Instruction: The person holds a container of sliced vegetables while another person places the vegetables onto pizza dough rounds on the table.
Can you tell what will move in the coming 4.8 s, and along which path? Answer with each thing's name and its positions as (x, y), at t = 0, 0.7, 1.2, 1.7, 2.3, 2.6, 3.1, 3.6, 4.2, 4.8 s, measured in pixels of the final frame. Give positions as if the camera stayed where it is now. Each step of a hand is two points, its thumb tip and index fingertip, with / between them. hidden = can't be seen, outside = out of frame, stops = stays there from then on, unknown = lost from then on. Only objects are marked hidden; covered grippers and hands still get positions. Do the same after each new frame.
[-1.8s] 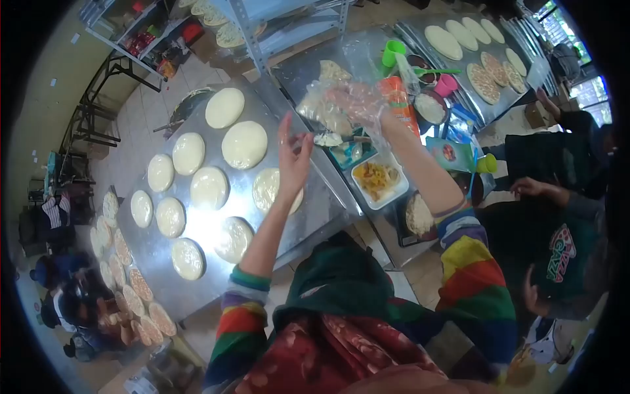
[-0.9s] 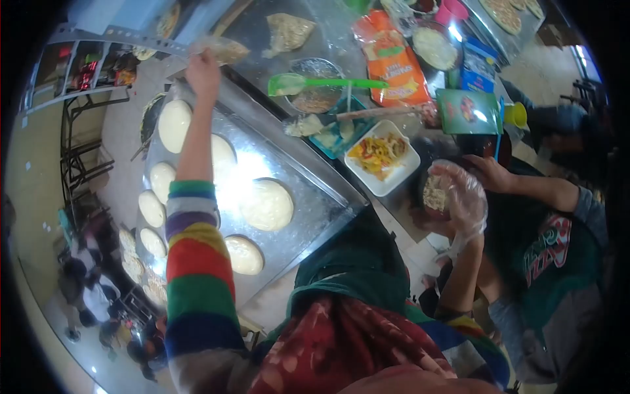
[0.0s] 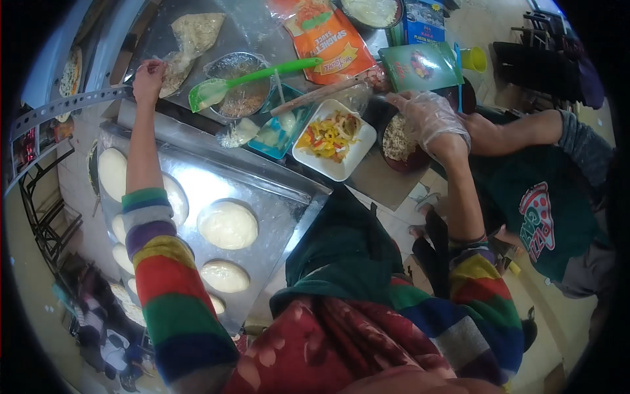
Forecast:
white foam container of sliced vegetables: (334, 140) (334, 140) (334, 140) (340, 139) (291, 225) (282, 280) (289, 307) (283, 297) (252, 277) (246, 270)
curved pale onion slice: hidden hidden hidden hidden hidden hidden hidden (287, 333) (214, 231) (207, 245)
left hand: (167, 61)/(156, 64) (180, 64)/(171, 52) (145, 82)/(138, 69) (225, 193)/(221, 171) (270, 290)/(263, 264) (277, 333)/(268, 312) (284, 347)/(283, 334) (273, 340)/(271, 322) (244, 323)/(245, 307) (237, 319)/(237, 300)
right hand: (413, 113)/(396, 97) (384, 110)/(378, 97) (352, 115)/(345, 100) (358, 118)/(354, 98) (314, 293)/(303, 276) (301, 321)/(291, 314) (310, 342)/(301, 341) (291, 336)/(286, 329) (218, 234)/(217, 224) (211, 245)/(209, 237)

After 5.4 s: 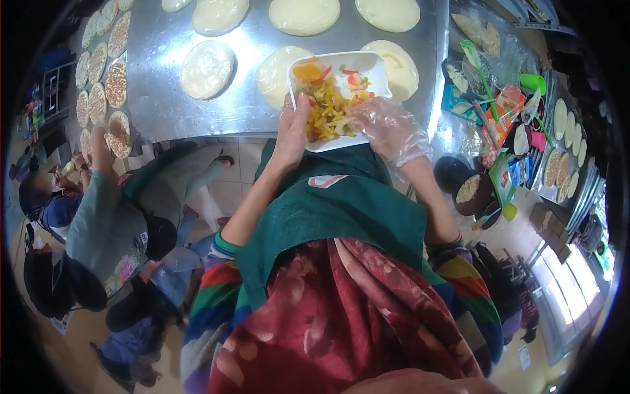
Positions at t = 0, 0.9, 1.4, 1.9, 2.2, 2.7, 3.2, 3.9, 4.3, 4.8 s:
white foam container of sliced vegetables: (338, 100) (321, 99) (323, 99) (337, 104) (337, 104) (336, 105) (329, 105) (297, 103) (306, 103) (330, 110)
onion slice with red bit: (345, 123) (396, 69) (385, 73) stops
long yellow-green pepper strip: hidden hidden hidden hidden hidden (345, 96) (373, 91) (371, 65) (370, 71) (370, 71)
left hand: (301, 94)/(308, 90) (282, 99)/(293, 96) (284, 99)/(291, 95) (306, 101)/(303, 88) (305, 101)/(303, 90) (303, 101)/(304, 90) (294, 103)/(297, 97) (258, 110)/(272, 104) (266, 107)/(278, 103) (293, 110)/(298, 102)
right hand: (359, 123)/(357, 112) (401, 76)/(399, 70) (391, 87)/(386, 81) (337, 103)/(339, 95) (349, 99)/(346, 92) (356, 101)/(347, 94) (389, 92)/(378, 82) (374, 78)/(374, 73) (381, 78)/(377, 72) (331, 98)/(324, 82)

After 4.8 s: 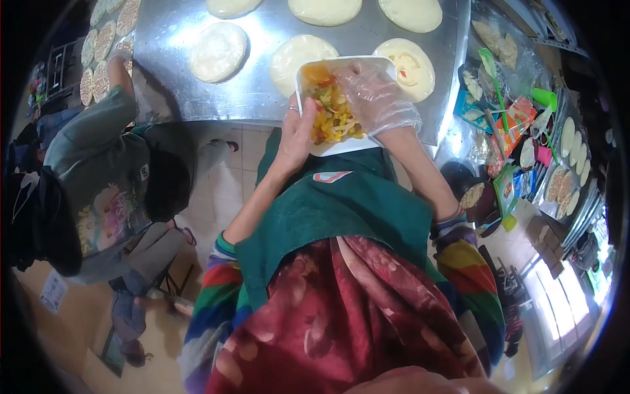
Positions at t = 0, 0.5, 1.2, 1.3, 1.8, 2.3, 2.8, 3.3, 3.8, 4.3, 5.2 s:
white foam container of sliced vegetables: (345, 104) (344, 104) (321, 96) (321, 97) (326, 97) (341, 97) (343, 98) (340, 97) (344, 102) (345, 100) (342, 61)
red pepper strip: hidden (345, 84) (427, 89) (425, 88) (424, 79) stops
thin pale onion slice: hidden hidden hidden hidden hidden hidden hidden hidden hidden (348, 124) (424, 6)
left hand: (308, 100)/(312, 92) (309, 97)/(316, 94) (282, 96)/(292, 92) (281, 97)/(290, 92) (286, 97)/(293, 91) (306, 92)/(313, 87) (307, 93)/(314, 90) (303, 93)/(310, 90) (311, 97)/(314, 87) (310, 96)/(312, 85) (303, 55)/(310, 54)
right hand: (348, 92)/(343, 75) (355, 94)/(354, 83) (437, 94)/(436, 86) (435, 93)/(432, 84) (432, 75)/(430, 68) (374, 112)/(364, 88) (368, 105)/(367, 100) (380, 105)/(372, 100) (363, 113)/(360, 102) (358, 122)/(362, 112) (421, 10)/(425, 12)

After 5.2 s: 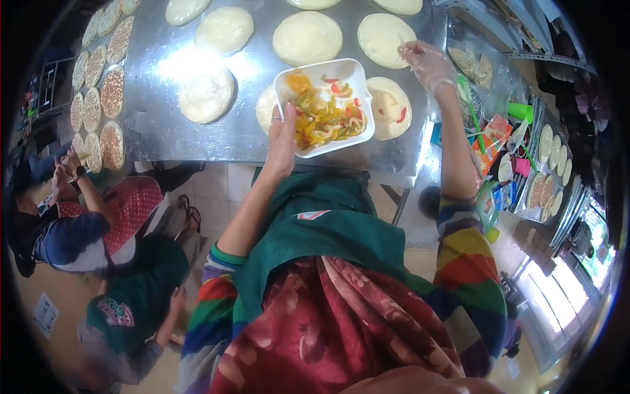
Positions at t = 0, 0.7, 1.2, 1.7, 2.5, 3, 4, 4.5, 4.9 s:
white foam container of sliced vegetables: (324, 107) (291, 80) (289, 75) (295, 72) (328, 65) (329, 67) (325, 67) (329, 71) (332, 70)
thin pale onion slice: (402, 44) (387, 35) stops
short yellow pepper strip: hidden hidden (311, 58) (416, 31) (405, 28) stops
small green pepper strip: hidden hidden hidden hidden hidden (363, 57) (383, 38) stops
left hand: (288, 105)/(294, 100) (260, 81)/(269, 75) (257, 71)/(266, 66) (259, 70)/(269, 70) (298, 61)/(302, 59) (302, 63)/(303, 61) (297, 64)/(300, 64) (301, 67)/(306, 67) (305, 65)/(310, 68)
right hand: (398, 50)/(402, 50) (317, 81)/(326, 77) (316, 64)/(319, 67) (417, 34)/(419, 33) (361, 80)/(350, 64) (370, 61)/(369, 59) (348, 75)/(334, 57) (354, 81)/(344, 64) (357, 65)/(360, 65)

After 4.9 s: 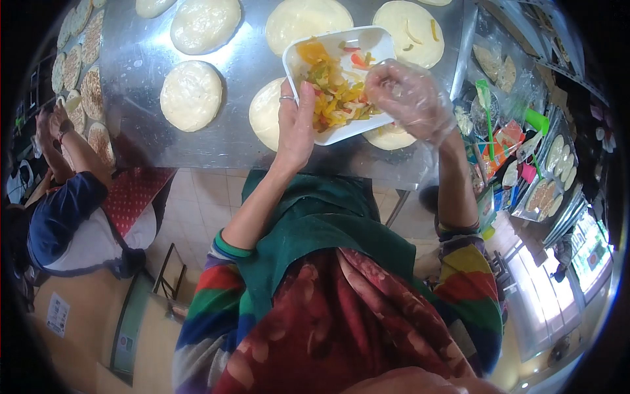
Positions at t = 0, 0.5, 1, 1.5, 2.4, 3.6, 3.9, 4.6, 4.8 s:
white foam container of sliced vegetables: (340, 85) (348, 83) (351, 83) (352, 84) (350, 82) (330, 75) (335, 79) (316, 73) (315, 73)
pale onion slice: hidden hidden hidden hidden (341, 69) (409, 32) (421, 27) stops
short red pepper strip: hidden hidden hidden hidden hidden hidden (330, 94) (410, 19) (401, 25)
left hand: (305, 82)/(312, 78) (315, 79)/(318, 70) (319, 78)/(318, 65) (320, 79)/(320, 67) (315, 78)/(320, 69) (287, 76)/(298, 68) (295, 79)/(302, 68) (272, 79)/(284, 70) (272, 81)/(281, 73)
right hand: (372, 90)/(376, 85) (347, 91)/(350, 82) (349, 89)/(349, 79) (344, 86)/(345, 77) (349, 75)/(345, 71) (402, 39)/(398, 30) (350, 95)/(339, 82) (414, 22)/(414, 14) (404, 24)/(407, 19)

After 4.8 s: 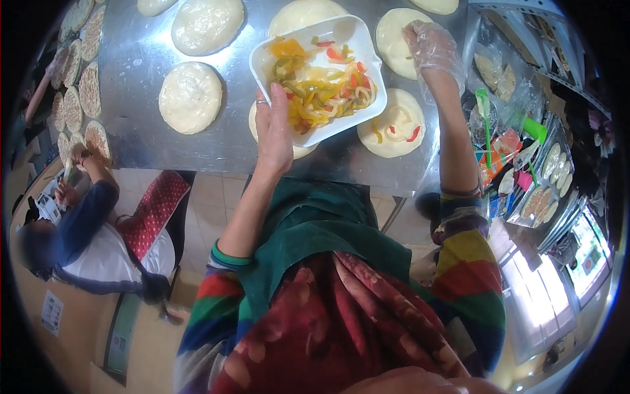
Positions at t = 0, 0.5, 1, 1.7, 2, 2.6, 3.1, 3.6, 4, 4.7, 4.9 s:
white foam container of sliced vegetables: (318, 80) (330, 84) (338, 89) (355, 97) (354, 101) (350, 92) (341, 77) (329, 70) (321, 69) (339, 55) (340, 55)
wide yellow-orange pepper piece: (286, 48) (286, 48) (286, 48) (326, 61) (330, 66) (375, 61) (372, 52) outside outside outside outside
left hand: (274, 87)/(283, 78) (296, 89)/(296, 73) (308, 92)/(307, 75) (325, 95)/(321, 75) (322, 98)/(319, 81) (313, 87)/(318, 78) (304, 75)/(309, 66) (286, 75)/(294, 68) (276, 75)/(287, 71) (293, 56)/(304, 52) (300, 56)/(306, 49)
right hand: (407, 32)/(411, 27) (368, 77)/(363, 58) (354, 75)/(353, 54) (335, 70)/(339, 56) (337, 73)/(338, 67) (392, 72)/(381, 64) (388, 56)/(381, 46) outside outside (398, 29)/(388, 18) (383, 61)/(374, 44)

